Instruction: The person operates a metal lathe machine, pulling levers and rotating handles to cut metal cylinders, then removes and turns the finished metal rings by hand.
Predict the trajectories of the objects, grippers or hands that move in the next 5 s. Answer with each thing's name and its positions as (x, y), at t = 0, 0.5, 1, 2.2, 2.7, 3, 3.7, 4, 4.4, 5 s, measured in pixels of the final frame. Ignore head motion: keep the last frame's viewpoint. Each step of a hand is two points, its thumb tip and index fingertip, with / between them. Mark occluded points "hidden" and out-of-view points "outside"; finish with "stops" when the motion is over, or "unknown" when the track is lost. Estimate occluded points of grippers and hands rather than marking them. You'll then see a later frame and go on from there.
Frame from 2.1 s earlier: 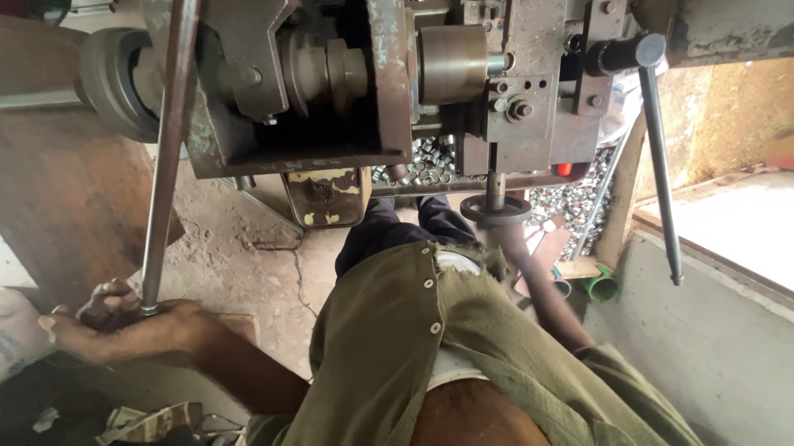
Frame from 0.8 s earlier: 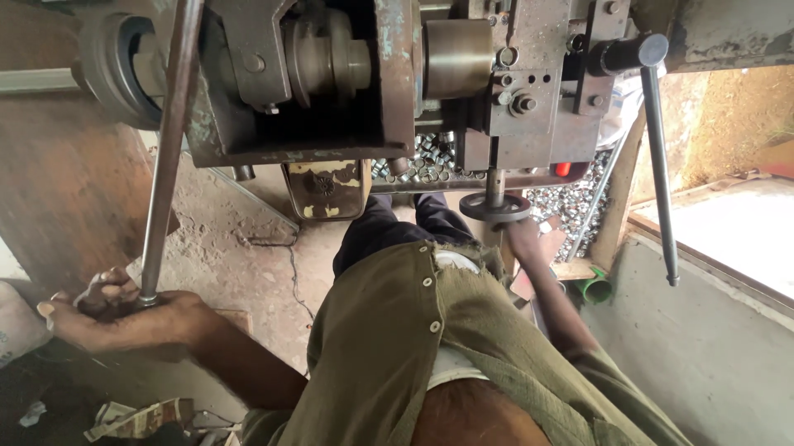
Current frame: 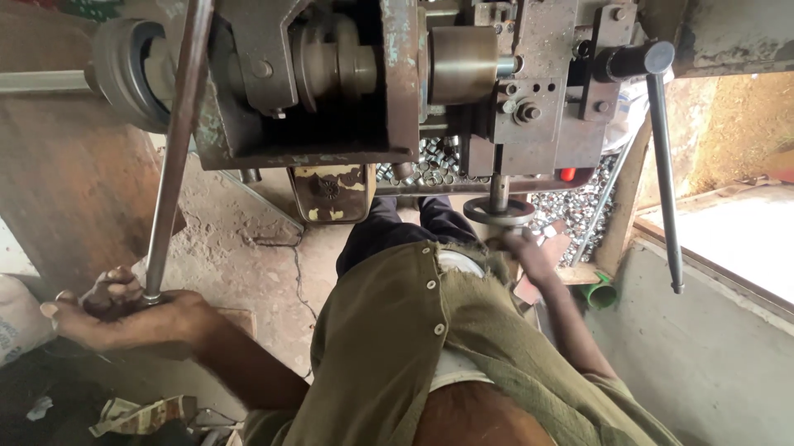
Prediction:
left hand: (125, 302)/(54, 305) (119, 296)/(54, 314) (116, 316)/(55, 304) (83, 318)/(60, 292) (65, 326)/(65, 289) (128, 317)/(59, 302) (100, 327)/(70, 288) (102, 327)/(70, 293) (132, 311)/(80, 307) (104, 323)/(62, 293)
right hand: (497, 231)/(491, 229) (536, 210)/(509, 214) (557, 203)/(543, 219) (481, 222)/(474, 207) (486, 224)/(480, 221) (551, 207)/(516, 208) (471, 211)/(478, 204) (501, 239)/(490, 237) (483, 216)/(467, 207) (485, 221)/(480, 212)

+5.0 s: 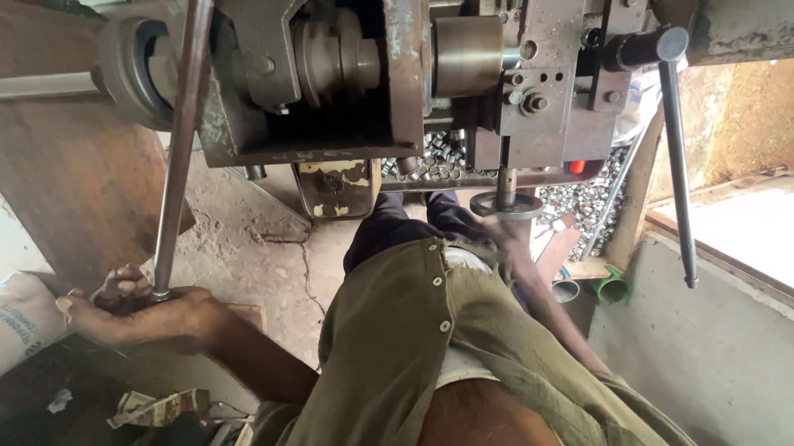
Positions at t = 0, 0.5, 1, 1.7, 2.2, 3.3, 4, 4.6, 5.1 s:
long steel lever: (180, 149) (182, 152) (185, 153) (197, 156) (181, 151) stops
left hand: (116, 321)/(75, 291) (137, 314)/(76, 298) (133, 310)/(81, 298) (148, 307)/(106, 306) (164, 312)/(78, 301) (96, 325)/(85, 287) (131, 300)/(87, 297) (127, 318)/(76, 291) (111, 322)/(73, 294)
right hand: (493, 218)/(487, 209) (569, 202)/(539, 217) (522, 210)/(508, 215) (483, 210)/(484, 204) (510, 216)/(507, 206) (567, 202)/(561, 213) (504, 231)/(492, 227) (516, 222)/(509, 214) (557, 205)/(526, 205)

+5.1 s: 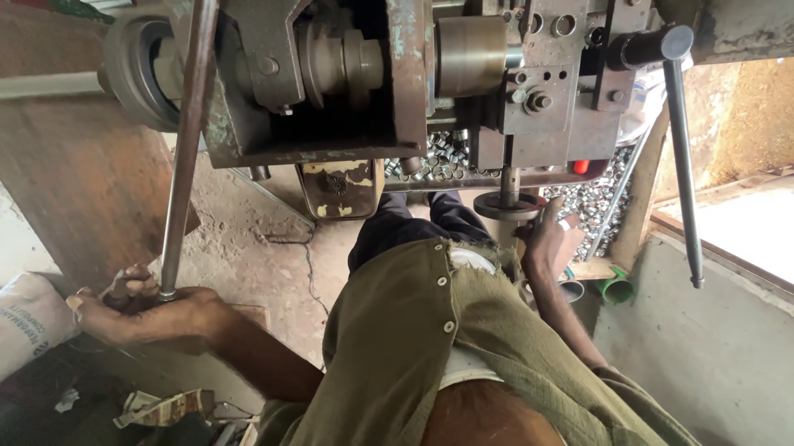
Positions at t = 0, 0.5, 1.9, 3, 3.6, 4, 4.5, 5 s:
left hand: (115, 319)/(77, 291) (108, 324)/(82, 289) (85, 320)/(85, 278) (134, 297)/(86, 295) (144, 302)/(99, 305) (133, 294)/(83, 305) (140, 283)/(86, 308) (130, 290)/(86, 301)
right hand: (561, 205)/(529, 204) (574, 200)/(542, 218) (515, 224)/(507, 219) (515, 208)/(510, 204) (484, 213)/(485, 207) (486, 225)/(491, 210) (532, 208)/(514, 210) (576, 197)/(534, 205)

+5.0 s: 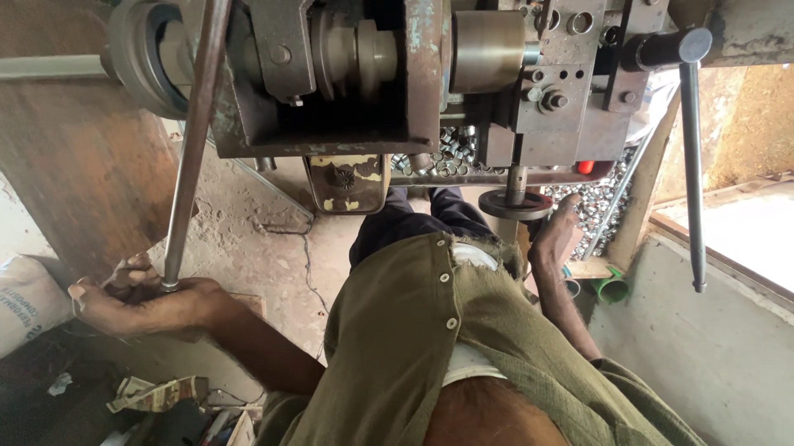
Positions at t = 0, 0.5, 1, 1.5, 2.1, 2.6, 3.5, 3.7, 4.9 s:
long steel lever: (193, 146) (192, 147) (193, 146) (188, 138) (190, 140) (189, 146) (192, 142) (202, 142) (194, 121)
left hand: (128, 281)/(84, 292) (131, 281)/(85, 293) (138, 285)/(94, 297) (163, 312)/(79, 293) (135, 289)/(76, 291) (136, 300)/(81, 296) (130, 298)/(89, 288) (148, 291)/(108, 294) (86, 301)/(83, 272)
right hand: (579, 198)/(536, 205) (485, 208)/(493, 198) (484, 209)/(477, 203) (496, 229)/(497, 217) (561, 206)/(528, 205) (575, 199)/(550, 211) (486, 213)/(473, 218) (500, 208)/(479, 201) (577, 195)/(554, 216)

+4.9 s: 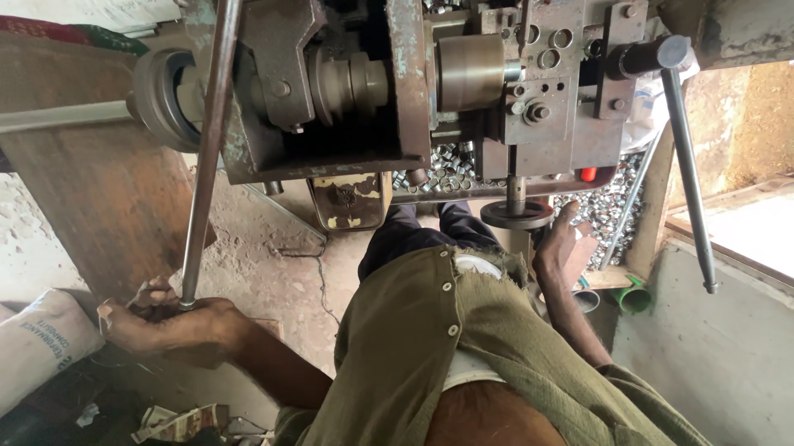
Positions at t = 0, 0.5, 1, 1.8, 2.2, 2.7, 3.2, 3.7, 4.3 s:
left hand: (112, 322)/(110, 296) (108, 317)/(114, 294) (156, 303)/(126, 303) (123, 312)/(113, 299) (129, 319)/(109, 299) (145, 312)/(117, 299) (146, 306)/(114, 300) (134, 322)/(122, 303) (136, 329)/(119, 300)
right hand: (576, 204)/(557, 227) (486, 225)/(487, 218) (509, 220)/(497, 217) (496, 231)/(498, 226) (578, 212)/(546, 220) (541, 216)/(526, 220) (515, 247)/(506, 235) (491, 229)/(486, 218) (546, 219)/(526, 227)

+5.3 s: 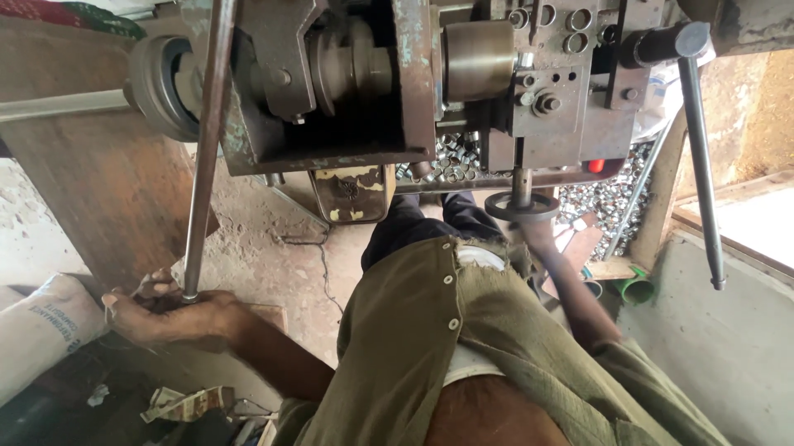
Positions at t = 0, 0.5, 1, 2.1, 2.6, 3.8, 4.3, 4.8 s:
long steel lever: (207, 150) (221, 160) (207, 152) (210, 160) (212, 163) (206, 153) stops
left hand: (129, 306)/(119, 288) (182, 299)/(145, 307) (168, 310)/(120, 299) (152, 314)/(124, 297) (160, 292)/(123, 297) (154, 302)/(114, 300) (156, 294)/(114, 300) (160, 291)/(118, 301)
right hand: (523, 211)/(515, 214) (512, 216)/(499, 208) (523, 217)/(518, 211) (526, 211)/(511, 219) (512, 228)/(503, 219) (578, 203)/(547, 202) (579, 201)/(566, 212) (544, 222)/(542, 213)

